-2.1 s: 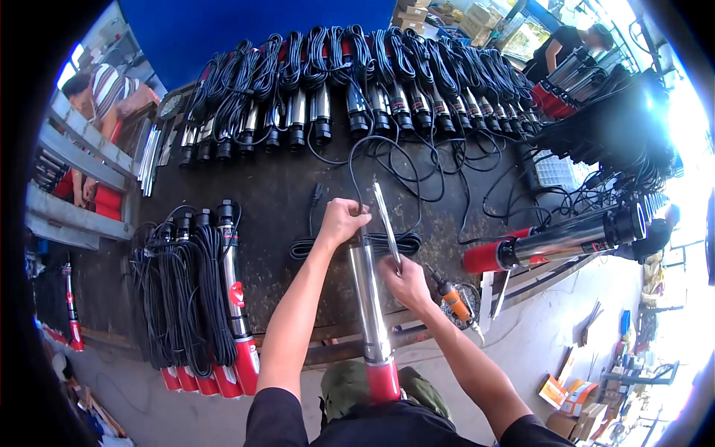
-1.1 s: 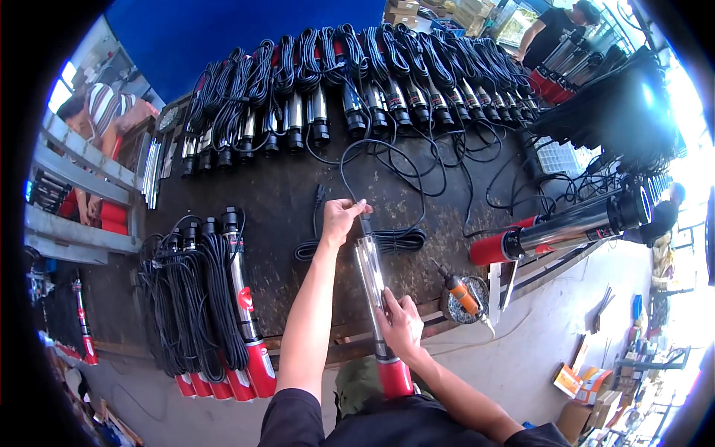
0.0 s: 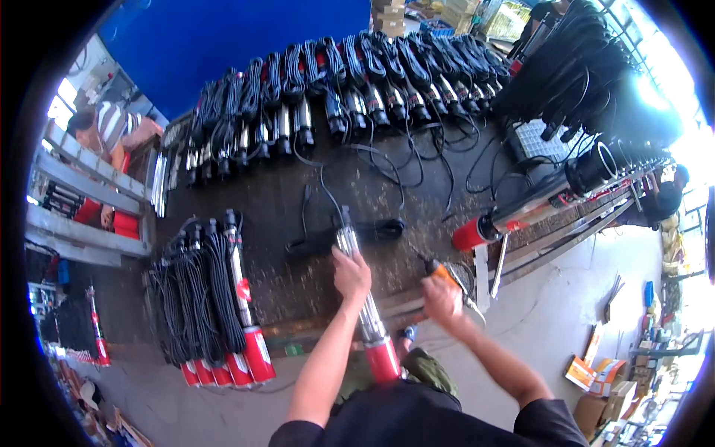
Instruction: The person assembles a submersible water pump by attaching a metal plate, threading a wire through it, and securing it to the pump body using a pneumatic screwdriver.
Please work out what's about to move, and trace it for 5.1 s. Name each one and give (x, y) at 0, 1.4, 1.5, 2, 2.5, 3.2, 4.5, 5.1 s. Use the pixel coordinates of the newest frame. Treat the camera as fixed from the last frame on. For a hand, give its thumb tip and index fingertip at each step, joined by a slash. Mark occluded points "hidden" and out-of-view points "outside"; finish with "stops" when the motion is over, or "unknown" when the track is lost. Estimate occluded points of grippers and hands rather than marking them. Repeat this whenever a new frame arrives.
orange pneumatic screwdriver: (445, 279) (443, 282) (443, 282) (443, 282) (443, 282) (446, 268) (386, 209) (374, 205)
left hand: (356, 251)/(333, 246) (363, 248)/(337, 240) (363, 248)/(338, 236) (366, 248)/(341, 231) (365, 250)/(341, 233) (356, 250)/(335, 232) (363, 251)/(343, 233) (363, 251)/(343, 233)
right hand: (423, 294)/(422, 286) (406, 265)/(407, 263) (378, 244)/(379, 241) (352, 225)/(349, 220) (356, 228)/(359, 225) (453, 263)/(438, 262) (378, 206)/(381, 195) (371, 204)/(374, 195)

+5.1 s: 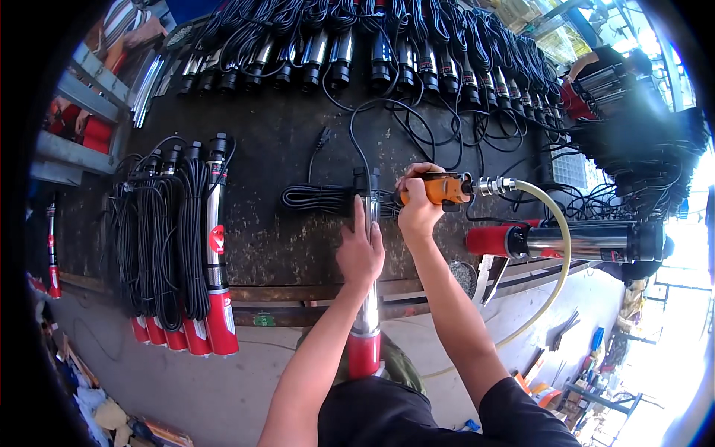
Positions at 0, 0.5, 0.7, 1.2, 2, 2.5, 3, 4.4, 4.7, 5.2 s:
orange pneumatic screwdriver: (438, 189) (433, 196) (431, 197) (427, 199) (410, 189) (415, 192) (416, 190) (539, 377) (548, 396) (556, 400)
left hand: (375, 226)/(356, 199) (376, 227)/(357, 199) (375, 226)/(356, 197) (382, 227)/(364, 198) (389, 228)/(372, 198) (389, 227)/(372, 197) (389, 228)/(370, 197) (451, 290)/(450, 288) (451, 281)/(446, 281) (459, 310)/(464, 313)
right hand: (411, 178)/(418, 169) (404, 185)/(411, 176) (402, 185)/(410, 178) (403, 184)/(408, 170) (394, 179)/(399, 166) (399, 181)/(405, 167) (401, 177)/(406, 164) (518, 338)/(529, 333) (527, 362)/(538, 361) (527, 366)/(537, 363)

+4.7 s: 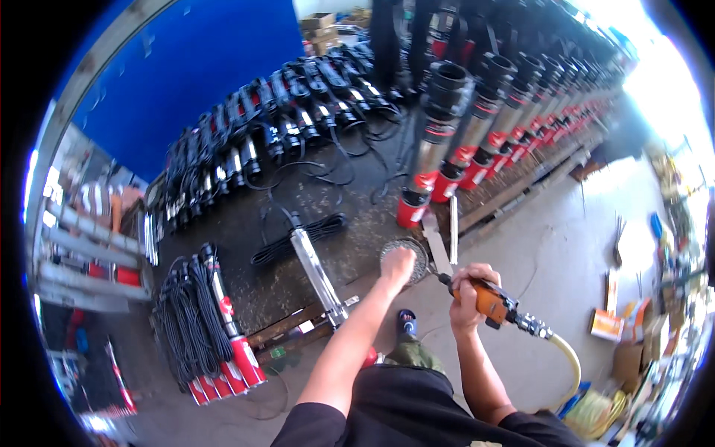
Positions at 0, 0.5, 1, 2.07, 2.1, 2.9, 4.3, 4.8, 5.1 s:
steel pump with red base: (322, 286) (322, 286) (322, 286) (330, 285) (330, 286) (323, 294) (323, 289) (321, 297) (306, 291)
long shiny metal guard plate: (315, 274) (315, 274) (315, 274) (321, 270) (321, 270) (314, 277) (315, 272) (309, 276) (301, 279)
orange pneumatic screwdriver: (487, 302) (496, 301) (444, 310) (354, 307) (354, 307) (381, 312) (359, 301) (424, 273) (398, 251)
left hand: (409, 260)/(406, 262) (391, 273)/(398, 274) (356, 298)/(364, 295) (334, 320)/(339, 314) (333, 321)/(337, 315) (338, 321)/(343, 323) (337, 316)/(340, 327) (328, 320)/(317, 325) (337, 315)/(305, 317)
right hand: (463, 282)/(473, 274) (461, 285)/(471, 276) (425, 296)/(431, 281) (352, 302)/(351, 295) (352, 301)/(351, 295) (370, 310)/(370, 298) (344, 300)/(343, 295) (421, 258)/(402, 262) (407, 237)/(388, 246)

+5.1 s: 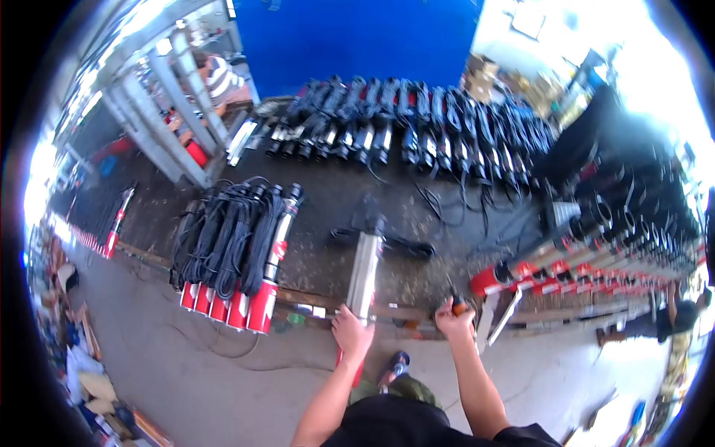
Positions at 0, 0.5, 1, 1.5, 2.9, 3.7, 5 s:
steel pump with red base: (362, 288) (335, 273) (311, 254) (293, 259) stops
long shiny metal guard plate: (363, 275) (337, 256) (314, 234) (274, 240) hidden hidden hidden
coiled black power cable: (383, 242) (384, 240) (374, 132) (291, 185) (286, 234) stops
steel pump with red base: (536, 259) (536, 259) (536, 259) (536, 259) (503, 236) (396, 269) (367, 318)
coiled black power cable: hidden hidden hidden hidden (571, 128) (571, 128) (368, 225)
left hand: (371, 324)/(343, 308) (345, 307)/(325, 293) (319, 276)/(300, 263) (281, 230)/(297, 234) (557, 194)/(559, 179) (473, 273)/(473, 243) (349, 412)/(354, 396)
right hand: (467, 299)/(448, 296) (418, 250)/(412, 227) (438, 163)/(436, 142) (313, 229)/(292, 216) (449, 318)/(467, 308) (506, 205)/(543, 203) (386, 214)/(406, 234)

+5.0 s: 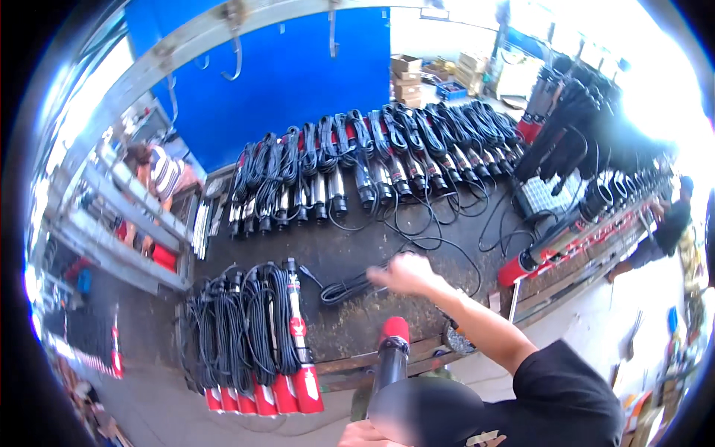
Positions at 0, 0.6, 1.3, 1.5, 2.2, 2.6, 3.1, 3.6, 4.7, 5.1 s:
steel pump with red base: (389, 374) (362, 362) (322, 356) (339, 369) (469, 397) (462, 400) (462, 399) (416, 420) stops
coiled black power cable: (357, 286) (369, 278) (378, 291) stops
flat metal mesh strip: (472, 310) (472, 310) (472, 310) (472, 310) (472, 310) (463, 303) (490, 314) (495, 323) (414, 379) (412, 376)
left hand: outside outside/(322, 439) (236, 398)/(221, 376) (289, 431)/(262, 406) outside outside outside (366, 370)/(362, 362) (400, 405)/(406, 381) (407, 392)/(405, 379)
right hand: (372, 271)/(396, 281) (363, 275)/(371, 264) (404, 323)/(398, 319) (400, 313)/(382, 319) (475, 321)/(476, 318) (480, 316)/(480, 311) (497, 321)/(501, 319) (507, 317)/(508, 316) (437, 385)/(426, 373) (447, 391)/(426, 375)

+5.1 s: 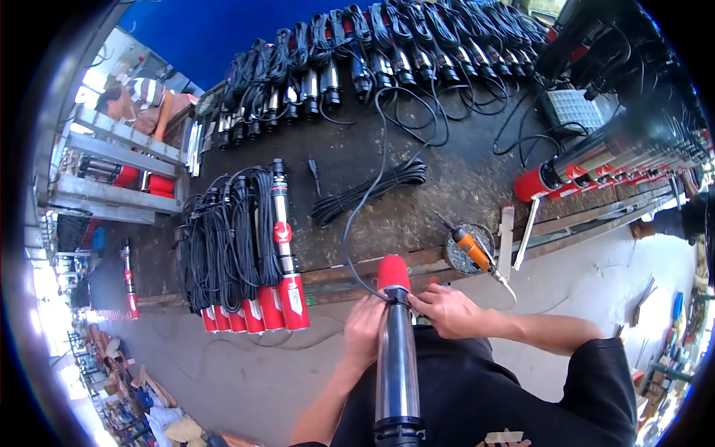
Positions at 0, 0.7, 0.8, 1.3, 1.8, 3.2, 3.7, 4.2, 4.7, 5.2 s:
steel pump with red base: (397, 349) (424, 321) (425, 320) (414, 313) (387, 259) (370, 221) (369, 223) (369, 229) (370, 229) (376, 230)
flat metal mesh strip: (399, 296) hidden hidden hidden hidden (375, 257) (373, 255) (369, 260) (371, 255) (376, 256)
left hand: (387, 316)/(385, 300) (403, 315)/(393, 289) (404, 314)/(393, 289) (401, 315)/(392, 285) (385, 295)/(365, 270) (389, 265)/(364, 253) (395, 271)/(362, 254) (392, 271)/(364, 255) (396, 268)/(365, 252) (387, 257)/(386, 248)
right hand: (435, 319)/(412, 297) (434, 298)/(433, 287) (435, 298)/(433, 287) (423, 294)/(416, 275) (393, 285)/(370, 261) (381, 253)/(389, 232) (377, 255)/(387, 241) (374, 259)/(387, 243) (378, 253)/(386, 250) (389, 249)/(389, 245)

